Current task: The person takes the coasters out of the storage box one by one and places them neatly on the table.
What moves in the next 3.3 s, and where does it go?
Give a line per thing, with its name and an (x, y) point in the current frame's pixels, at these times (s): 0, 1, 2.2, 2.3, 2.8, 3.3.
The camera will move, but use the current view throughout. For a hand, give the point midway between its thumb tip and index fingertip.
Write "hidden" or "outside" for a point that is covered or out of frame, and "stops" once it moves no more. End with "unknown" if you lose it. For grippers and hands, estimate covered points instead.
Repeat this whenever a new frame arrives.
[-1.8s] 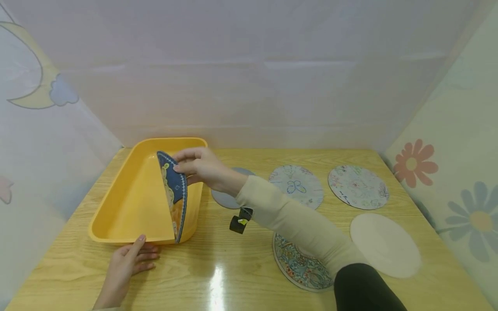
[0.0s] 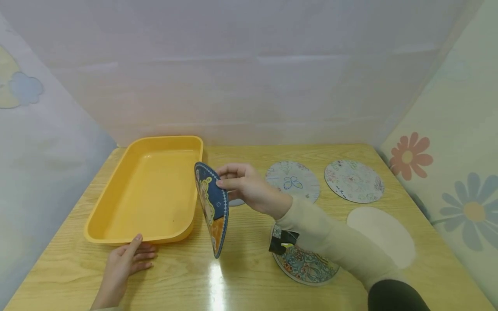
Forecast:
dark blue cartoon sheep coaster: (212, 209) (219, 230) (242, 241) (241, 241) (234, 242) (227, 243)
right hand: (218, 183) (227, 207) (275, 223) (273, 223) (265, 225) (260, 227)

